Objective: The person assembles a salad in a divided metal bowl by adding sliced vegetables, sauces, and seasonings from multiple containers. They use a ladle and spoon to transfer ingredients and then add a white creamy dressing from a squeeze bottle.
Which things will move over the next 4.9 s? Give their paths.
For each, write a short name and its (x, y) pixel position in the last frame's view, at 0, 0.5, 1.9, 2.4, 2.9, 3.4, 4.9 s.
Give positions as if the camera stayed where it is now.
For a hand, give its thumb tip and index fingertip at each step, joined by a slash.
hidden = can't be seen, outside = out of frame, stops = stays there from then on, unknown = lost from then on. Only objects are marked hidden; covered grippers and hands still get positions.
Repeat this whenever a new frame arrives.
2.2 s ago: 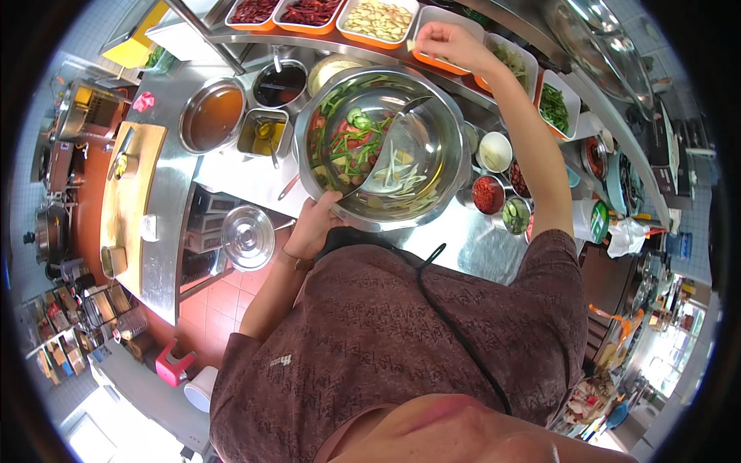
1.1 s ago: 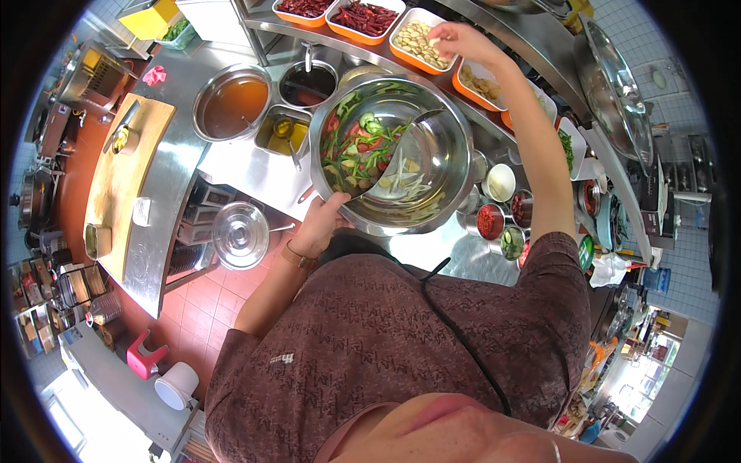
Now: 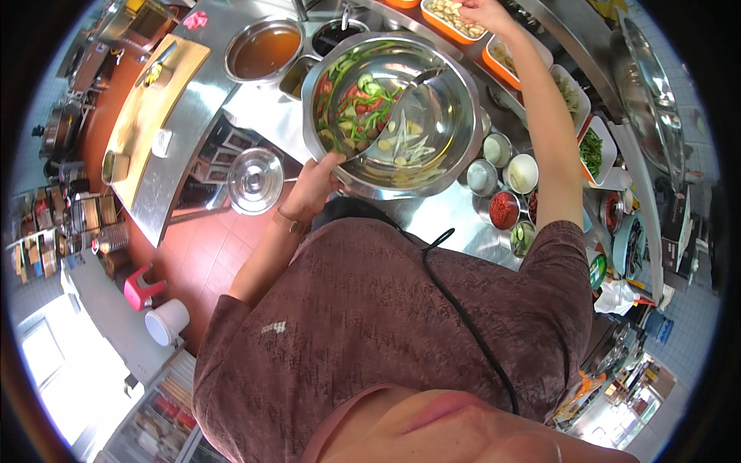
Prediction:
divided metal bowl: (391, 116) (363, 105) (290, 62) (283, 58) (283, 66) (266, 119) (208, 148)
handful of garlic cloves: (467, 14) (386, 46) (310, 95) (304, 90) (295, 86) (290, 142) (234, 164)
handful of dried red chilies: hidden hidden hidden outside (326, 35) (306, 131) (233, 166)
left hand: (338, 157)/(347, 156) (314, 141)/(324, 143) (257, 108)/(269, 116) (251, 104)/(263, 111) (250, 104)/(262, 103) (241, 173)/(250, 165) (200, 191)/(209, 188)
right hand: (461, 14)/(460, 12) (389, 48)/(388, 43) outside outside (297, 14)/(303, 17) (304, 100)/(310, 98) (264, 68)/(261, 63)

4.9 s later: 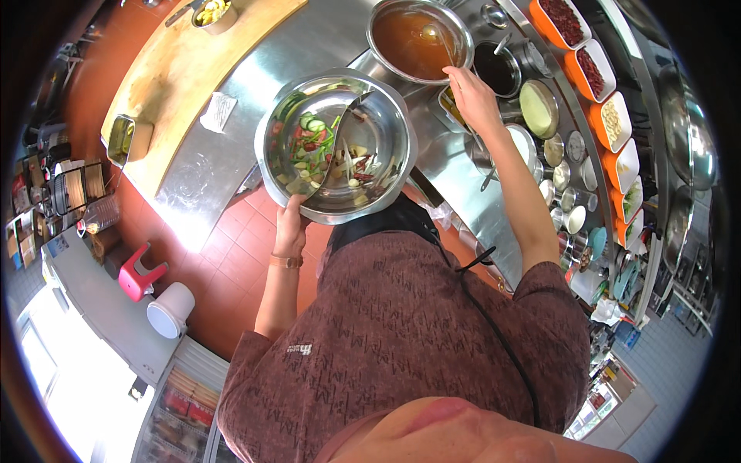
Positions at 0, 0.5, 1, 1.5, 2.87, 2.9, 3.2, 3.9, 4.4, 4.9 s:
divided metal bowl: (336, 146) (312, 122) (302, 101) (303, 100) (303, 82) stops
handful of garlic cloves: (354, 168) (329, 146) (313, 128) (315, 126) (329, 100) (328, 101) hidden hidden hidden hidden
handful of dried red chilies: (361, 174) (344, 136) (335, 108) (336, 107) (338, 89) stops
small long-handled steel ladle: (443, 49) (480, 44) (475, 48) (439, 27) (458, 47) (459, 46) (468, 51) outside outside outside
left hand: (301, 195)/(308, 190) (286, 184)/(289, 181) (286, 165)/(292, 160) (290, 163)/(297, 157) (298, 136)/(307, 132) (298, 134)/(308, 130) (286, 147)/(297, 156) (195, 80)/(184, 76) (190, 81)/(179, 75) (188, 82)/(177, 76)
right hand: (452, 79)/(449, 70) (491, 100)/(486, 81) (494, 92)/(489, 82) (456, 53)/(451, 50) (505, 55)/(494, 56) (506, 55)/(495, 56) (515, 63)/(506, 63) outside outside outside

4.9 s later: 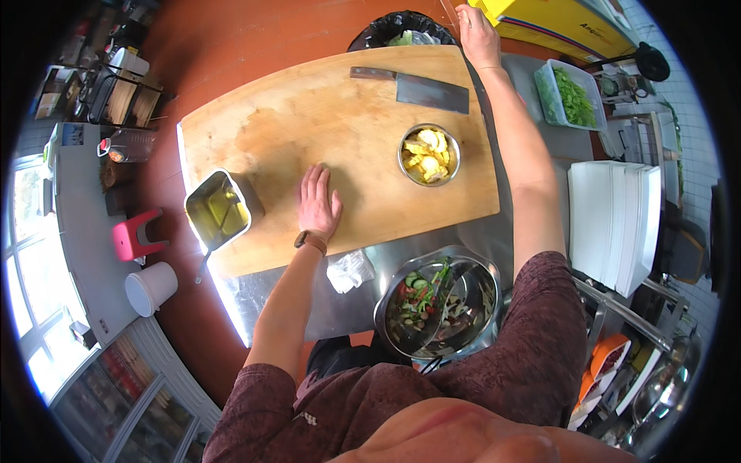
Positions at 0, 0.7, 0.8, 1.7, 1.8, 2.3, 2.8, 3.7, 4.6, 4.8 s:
divided metal bowl: (438, 304) (438, 304) (438, 304) (430, 296) (430, 292) (421, 358) (447, 383) (449, 380) (416, 372) (417, 373)
handful of garlic cloves: hidden hidden hidden hidden hidden hidden (434, 385) (435, 383) (403, 374) (405, 375)
handful of dried red chilies: (456, 313) (456, 313) (456, 313) (445, 305) (445, 304) (425, 368) (434, 395) (441, 390) (414, 387) (415, 388)
small long-handled steel ladle: (449, 12) hidden hidden (520, 348) (521, 345) (530, 349) (540, 361) (481, 407) (512, 339) (512, 339)
left hand: (335, 190)/(328, 169) (328, 183)/(322, 166) (346, 180)/(341, 162) (398, 316)/(409, 311) (396, 313)/(406, 307) (375, 369)/(378, 357) (402, 381)/(401, 376) (403, 379)/(403, 377) (371, 374)/(372, 372) (373, 375)/(374, 373)
right hand: (459, 17)/(459, 11) (595, 155)/(583, 136) (631, 292)/(629, 274) (531, 373)/(526, 367) (536, 372)/(531, 366) (544, 381)/(540, 373) (551, 396)/(547, 387) (477, 440)/(472, 436) (492, 372)/(502, 359) (496, 397)/(506, 392)

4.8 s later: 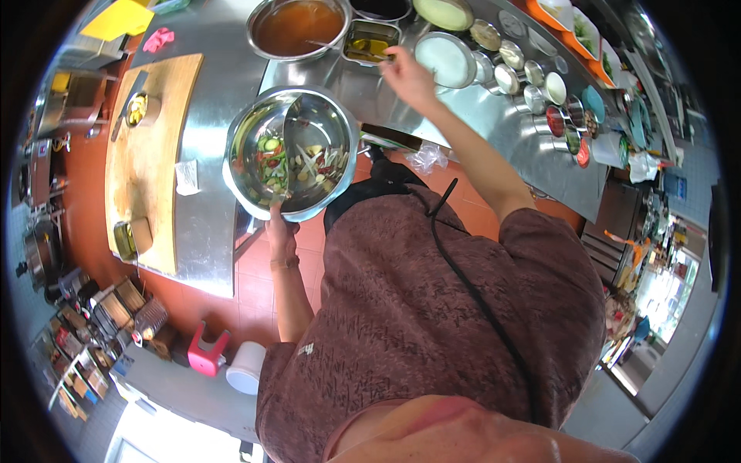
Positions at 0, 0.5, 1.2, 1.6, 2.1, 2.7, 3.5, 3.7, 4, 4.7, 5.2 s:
divided metal bowl: (291, 153) (316, 127) (331, 117) (333, 121) (330, 133) (312, 140) (306, 105) (302, 96) (319, 58) (316, 46) (306, 28)
handful of garlic cloves: (309, 169) (329, 155) (348, 141) (350, 138) (347, 144) (333, 145) (315, 138) (312, 134) (326, 106) (320, 94) (310, 66)
handful of dried red chilies: (326, 163) (353, 127) (369, 124) (370, 131) (364, 140) (351, 146) (354, 107) (354, 99) (375, 62) (364, 45) (352, 35)
steel oil ladle: (377, 57) (381, 50) (401, 45) (402, 47) (379, 99) (377, 85) (389, 58) (399, 60) stops
steel chili-oil ladle: outside outside outside outside outside outside outside outside outside outside (404, 5)
left hand: (279, 199)/(286, 199) (305, 191)/(309, 193) (319, 178)/(325, 181) (321, 175)/(329, 181) (319, 177)/(329, 183) (305, 188)/(314, 189) (289, 187)/(294, 178) (287, 188)/(292, 180) (294, 154)/(300, 149) (286, 136)/(297, 135) (269, 100)/(283, 101)
right hand: (381, 67)/(391, 54) (393, 61)/(393, 51) (426, 42)/(417, 44) (434, 48)/(423, 49) (417, 106)/(403, 107) (433, 78)/(417, 77) (394, 69)/(388, 66) (397, 47)/(397, 49) outside outside (419, 2)/(412, 6)

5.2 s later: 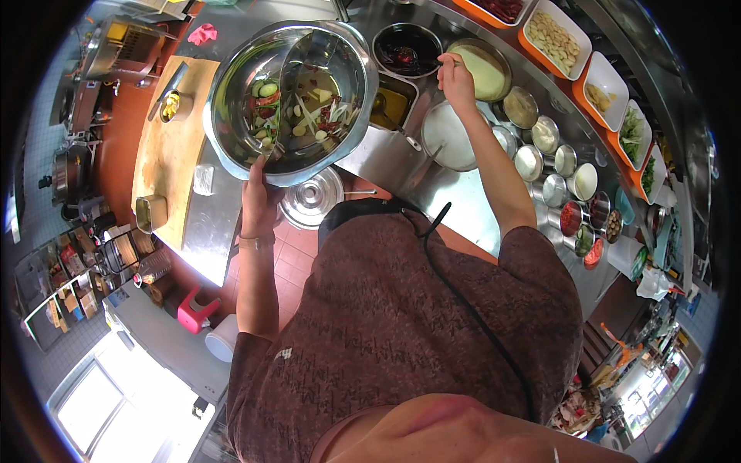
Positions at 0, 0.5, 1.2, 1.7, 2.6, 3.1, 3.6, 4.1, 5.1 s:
divided metal bowl: (291, 102) (298, 89) (330, 68) (321, 77) (281, 155) (291, 189) (310, 194) (346, 183) (350, 173)
handful of garlic cloves: (307, 125) (312, 115) (339, 96) (331, 106) (306, 176) (313, 213) (332, 219) (370, 207) (366, 200)
handful of dried red chilies: (329, 119) (333, 109) (364, 91) (356, 98) hidden hidden hidden (387, 200) (391, 189)
steel chili-oil ladle: (428, 60) (438, 58) (400, 44) (424, 37) (432, 73) (432, 73) hidden hidden hidden
long spoon with brown handle: (427, 163) (427, 163) (427, 163) (427, 163) (427, 163) (447, 161) (470, 161) (484, 154) (497, 147)
left hand: (261, 157)/(277, 157) (267, 134)/(282, 139) (295, 106)/(308, 114) (285, 118)/(298, 124) (265, 222)/(279, 212) (274, 247)/(283, 239) (293, 251)/(301, 245) (328, 249)/(335, 241) (323, 228)/(331, 225)
right hand: (446, 59)/(439, 61) (471, 55)/(460, 57) (438, 66)/(431, 59) (483, 56)/(465, 50) (456, 132)/(457, 116) (444, 160)/(446, 156) (470, 170)/(473, 164) (505, 150)/(496, 151) (528, 146)/(518, 147)

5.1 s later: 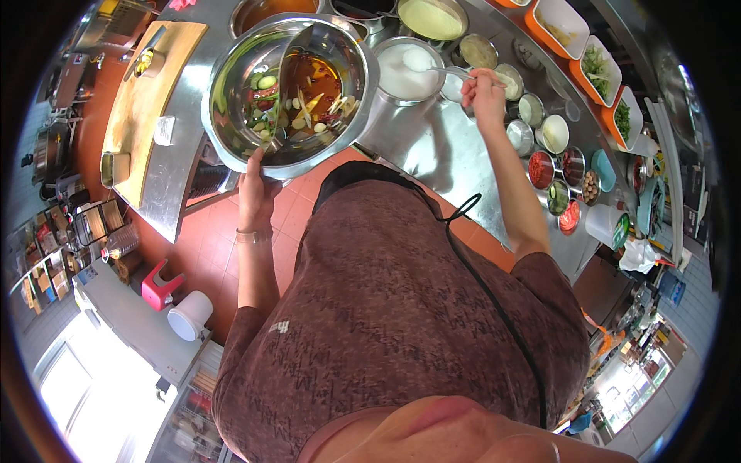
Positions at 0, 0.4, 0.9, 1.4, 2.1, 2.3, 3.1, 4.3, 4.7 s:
divided metal bowl: (291, 95) (305, 91) (309, 97) (283, 113) (291, 105) (293, 104) (308, 89) (317, 69) (316, 70)
handful of garlic cloves: (306, 123) (317, 126) (325, 128) (300, 141) (313, 136) (314, 135) (321, 122) (333, 101) (332, 102)
handful of dried red chilies: (332, 112) (340, 122) (350, 125) hidden hidden hidden hidden hidden hidden
long spoon with brown handle: (446, 71) (418, 9) (329, 67) (420, 83) (442, 83) (442, 83) (396, 75) (464, 26) (463, 27)
left hand: (259, 149)/(269, 149) (270, 144)/(279, 151) (275, 150)/(284, 152) (256, 173)/(266, 171) (264, 170)/(277, 169) (264, 170)/(277, 169) (268, 143)/(277, 148) (278, 125)/(286, 128) (278, 123)/(286, 129)
right hand: (481, 72)/(470, 74) (481, 10)/(466, 9) (378, 81)/(366, 70) (425, 98)/(423, 99) (465, 85)/(454, 89) (465, 87)/(453, 91) (417, 122)/(407, 108) (480, 30)/(469, 30) (480, 30)/(469, 30)

